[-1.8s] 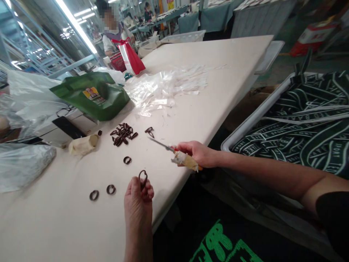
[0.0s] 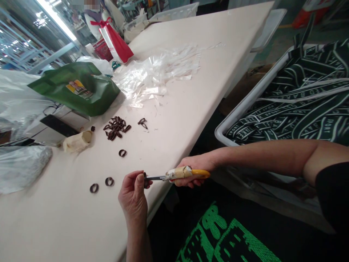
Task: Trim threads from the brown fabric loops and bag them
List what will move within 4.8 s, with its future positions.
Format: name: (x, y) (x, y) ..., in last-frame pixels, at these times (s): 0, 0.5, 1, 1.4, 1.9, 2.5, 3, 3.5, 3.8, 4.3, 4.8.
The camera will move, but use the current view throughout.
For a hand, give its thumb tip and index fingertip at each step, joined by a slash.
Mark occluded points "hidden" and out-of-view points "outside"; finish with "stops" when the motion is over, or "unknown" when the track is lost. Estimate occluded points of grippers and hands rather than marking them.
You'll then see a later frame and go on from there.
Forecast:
red and yellow handled scissors: (179, 175) (196, 125) (206, 96) (205, 94) (208, 96) stops
brown fabric loop: (145, 179) (122, 188) hidden hidden hidden hidden hidden hidden hidden hidden (85, 200)
brown fabric loop: (122, 153) (122, 153) (122, 153) (124, 155) (109, 169) (91, 187) (92, 186) (91, 185) (89, 185) (89, 187) (85, 186)
pile of brown fabric loops: (116, 128) (116, 128) (116, 128) (116, 128) (116, 128) (116, 133) (121, 133) (125, 139) (124, 140) (120, 141) (120, 141)
brown fabric loop: (93, 129) (93, 129) (93, 129) (93, 129) (93, 129) (93, 129) (93, 129) (89, 132) (95, 141) (107, 149) (107, 149)
left hand: (142, 172)/(142, 173) (116, 182)/(118, 183) (101, 185)/(94, 183) (130, 154)/(125, 145) (105, 180)/(105, 172) (97, 183)/(95, 175) (96, 182)/(94, 176) (96, 181)/(94, 175) (94, 181)/(94, 175) (93, 182)/(90, 177) (116, 158)/(115, 155)

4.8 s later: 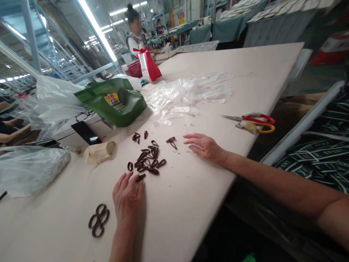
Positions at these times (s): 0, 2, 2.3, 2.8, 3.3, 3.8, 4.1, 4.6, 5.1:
red and yellow handled scissors: (251, 123) (252, 120) (251, 131) (250, 152) (246, 191) (235, 194) (231, 181) (237, 128) (237, 123)
brown fabric loop: hidden (135, 204) (139, 220) (149, 255) (196, 205) (202, 204) (194, 203) hidden hidden
left hand: (141, 180)/(139, 175) (134, 210)/(135, 196) (133, 227)/(133, 209) (154, 259)/(147, 230) (204, 209)/(189, 191) (208, 204)/(193, 192) (198, 205)/(187, 192) (133, 185)/(126, 178) (146, 190)/(141, 178)
right hand: (190, 146)/(184, 145) (256, 119)/(255, 117) unknown

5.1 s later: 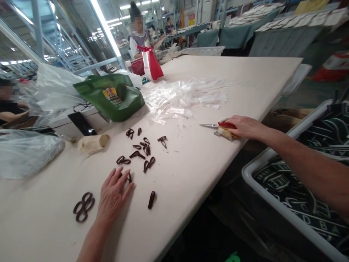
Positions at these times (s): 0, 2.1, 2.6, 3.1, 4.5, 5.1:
brown fabric loop: (152, 199) hidden (120, 199) (117, 194) (85, 202) (69, 230)
brown fabric loop: hidden hidden hidden hidden (109, 194) (108, 187)
right hand: (225, 129)/(221, 126) (121, 207)/(118, 201) (126, 203)/(123, 200) (127, 192)/(122, 193) (124, 204)/(121, 208) (122, 200)/(118, 201)

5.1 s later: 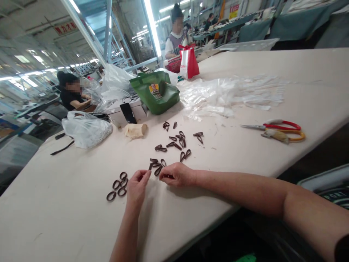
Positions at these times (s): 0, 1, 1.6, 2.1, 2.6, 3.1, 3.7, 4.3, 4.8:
red and yellow handled scissors: (277, 131) (277, 131) (277, 131) (277, 131) (277, 131) (277, 131) (277, 131) (277, 130) (283, 138)
brown fabric loop: (151, 167) (160, 175) (161, 177) (160, 176) (161, 174) (135, 175) (139, 176) stops
brown fabric loop: hidden (174, 138) (174, 138) (174, 138) (174, 138) (172, 137) (189, 175) (216, 198) (247, 224)
left hand: (150, 172)/(149, 175) (161, 179)/(158, 181) (163, 178)/(160, 180) (156, 178)/(155, 175) (166, 178)/(161, 181) (139, 178)/(136, 182) (184, 179)/(183, 178) unknown
right hand: (163, 180)/(160, 180) (164, 175)/(162, 173) (166, 180)/(165, 177) (164, 175)/(160, 173) (166, 172)/(160, 169) (170, 140)/(170, 139) (187, 172)/(187, 167) (296, 134)/(286, 131) (290, 144)/(289, 138)

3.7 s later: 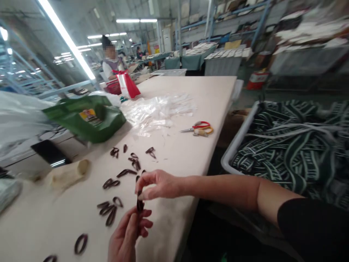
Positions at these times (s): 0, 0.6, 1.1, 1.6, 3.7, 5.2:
red and yellow handled scissors: (200, 130) (201, 129) (205, 133) (238, 212) (202, 132) (202, 133)
brown fabric loop: (140, 204) (168, 214) (193, 222) (192, 218) hidden hidden
right hand: (138, 200)/(139, 194) (208, 130)/(203, 128) (207, 137)/(206, 133) (248, 224)/(235, 205) (203, 130)/(202, 129) (106, 234)/(101, 230)

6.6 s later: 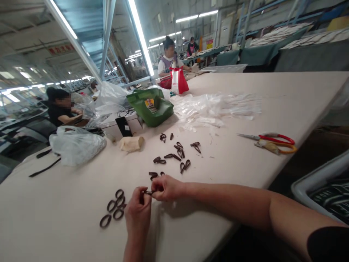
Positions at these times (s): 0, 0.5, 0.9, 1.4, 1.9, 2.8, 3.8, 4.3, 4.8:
brown fabric loop: (127, 205) (127, 205) (130, 200) (147, 194) (151, 194) (145, 200) (150, 191) (148, 194) (117, 199)
brown fabric loop: (148, 193) (107, 233) (108, 231) (109, 228) stops
left hand: (146, 192)/(146, 189) (104, 236)/(104, 231) (127, 204)/(130, 203) (149, 191)/(148, 197) (156, 196)/(154, 198) (146, 196)/(143, 198) (147, 195)/(145, 193) (146, 196)/(143, 193) (105, 203)/(102, 201)
right hand: (155, 196)/(154, 194) (157, 212)/(155, 214) (156, 208)/(155, 212) (155, 188)/(146, 181) (154, 195)/(147, 191) (154, 204)/(152, 200) (156, 189)/(153, 186) (156, 202)/(156, 198) (161, 170)/(160, 171)

